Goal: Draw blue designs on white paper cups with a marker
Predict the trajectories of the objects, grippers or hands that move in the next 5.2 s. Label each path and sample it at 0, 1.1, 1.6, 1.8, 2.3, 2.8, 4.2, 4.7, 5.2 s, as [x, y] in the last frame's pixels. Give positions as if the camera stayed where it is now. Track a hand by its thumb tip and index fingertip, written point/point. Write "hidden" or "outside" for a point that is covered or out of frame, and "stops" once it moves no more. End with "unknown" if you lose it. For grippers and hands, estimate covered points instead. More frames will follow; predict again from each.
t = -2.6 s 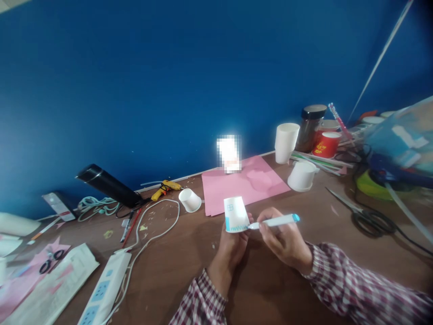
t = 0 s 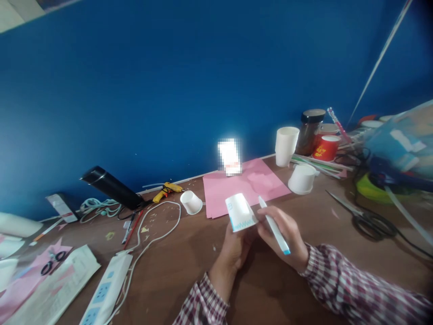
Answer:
white paper cup with blue drawings: [240, 212] [238, 201] [244, 203] [246, 203] [249, 205] [255, 207] [260, 211] [245, 203] [245, 203]
white marker with blue end: [275, 227] [281, 229] [277, 215] [276, 216] [278, 217] [286, 207] [282, 206] [280, 217] [277, 214]
left hand: [253, 219]/[254, 215] [237, 214]/[242, 205] [245, 217]/[246, 206] [246, 216]/[247, 206] [243, 214]/[249, 211] [248, 216]/[250, 215] [256, 223]/[258, 223] [239, 214]/[239, 213] [239, 214]/[240, 214]
right hand: [261, 221]/[259, 216] [262, 223]/[255, 216] [264, 213]/[263, 215] [263, 213]/[262, 217] [265, 214]/[264, 217] [275, 203]/[271, 187] [272, 202]/[267, 190] [264, 215]/[263, 218] [263, 213]/[263, 217]

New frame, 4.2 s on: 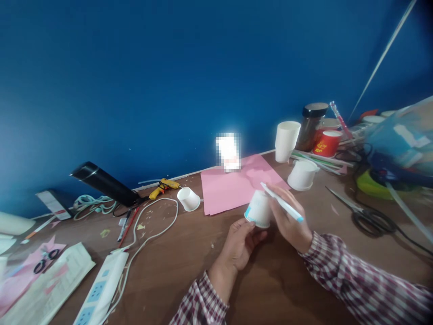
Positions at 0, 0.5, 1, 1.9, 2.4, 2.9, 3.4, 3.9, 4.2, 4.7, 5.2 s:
white paper cup with blue drawings: [259, 209] [244, 199] [244, 200] [246, 201] [246, 201] [246, 201] [245, 201] [245, 201] [245, 201] [248, 202] [253, 204]
white marker with blue end: [283, 203] [280, 215] [277, 211] [277, 211] [277, 211] [278, 209] [278, 208] [278, 207] [280, 207] [289, 205] [275, 204]
left hand: [255, 221]/[257, 220] [238, 210]/[238, 210] [237, 211]/[239, 211] [239, 212]/[240, 212] unknown
right hand: [272, 199]/[268, 187] [263, 212]/[263, 215] [263, 210]/[263, 214] [264, 209]/[262, 214] [263, 209]/[262, 214] [265, 208]/[264, 213] [264, 208]/[263, 214] [264, 207]/[264, 213] [266, 206]/[265, 211] [273, 200]/[268, 202] [261, 202]/[263, 185]

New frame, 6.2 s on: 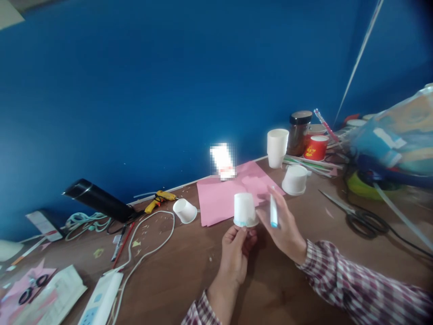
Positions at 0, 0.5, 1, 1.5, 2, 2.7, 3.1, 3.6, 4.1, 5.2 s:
white marker with blue end: [273, 209] [270, 222] [269, 219] [269, 219] [271, 217] [273, 215] stops
right hand: [261, 210]/[267, 189] [258, 222]/[257, 224] [259, 218]/[257, 224] [259, 218]/[257, 223] [260, 216]/[259, 221] [261, 214]/[260, 219] [261, 213]/[261, 219] stops

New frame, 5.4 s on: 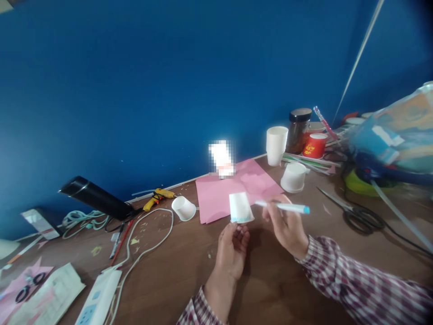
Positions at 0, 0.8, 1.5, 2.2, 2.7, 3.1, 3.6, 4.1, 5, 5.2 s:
white paper cup with blue drawings: [240, 208] [253, 209] [240, 206] stops
white marker with blue end: [283, 207] [271, 207] [270, 218] [267, 215] [267, 214] [269, 212] stops
left hand: [235, 222]/[237, 224] [249, 225]/[251, 228] [240, 220]/[241, 226] [243, 221]/[244, 227] [244, 222]/[245, 228] [244, 222]/[246, 229] [245, 223]/[246, 229] [243, 221]/[244, 228] stops
right hand: [269, 203]/[266, 206] [256, 206]/[261, 192] [258, 218]/[254, 218] [256, 217]/[255, 220] [257, 216]/[256, 218] [258, 214]/[258, 215] [258, 214]/[258, 215] [258, 214]/[258, 218] [261, 210]/[261, 213] [260, 211]/[260, 215]

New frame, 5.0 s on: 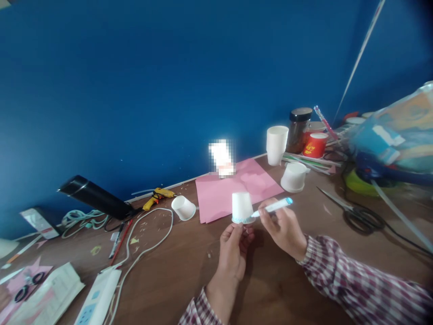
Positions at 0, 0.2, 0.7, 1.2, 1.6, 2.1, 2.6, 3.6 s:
white paper cup with blue drawings: [242, 208] [241, 207] [240, 208] [250, 210] [253, 209] [245, 207] stops
white marker with blue end: [272, 208] [270, 209] [271, 209] [274, 207] [274, 206] [281, 215] [270, 218] [269, 215]
right hand: [261, 209]/[261, 212] [260, 211]/[260, 214] [260, 210]/[261, 215] [259, 204]/[260, 189] [259, 204]/[262, 190] [266, 212]/[260, 209] [259, 216]/[257, 219] [259, 215]/[257, 219]

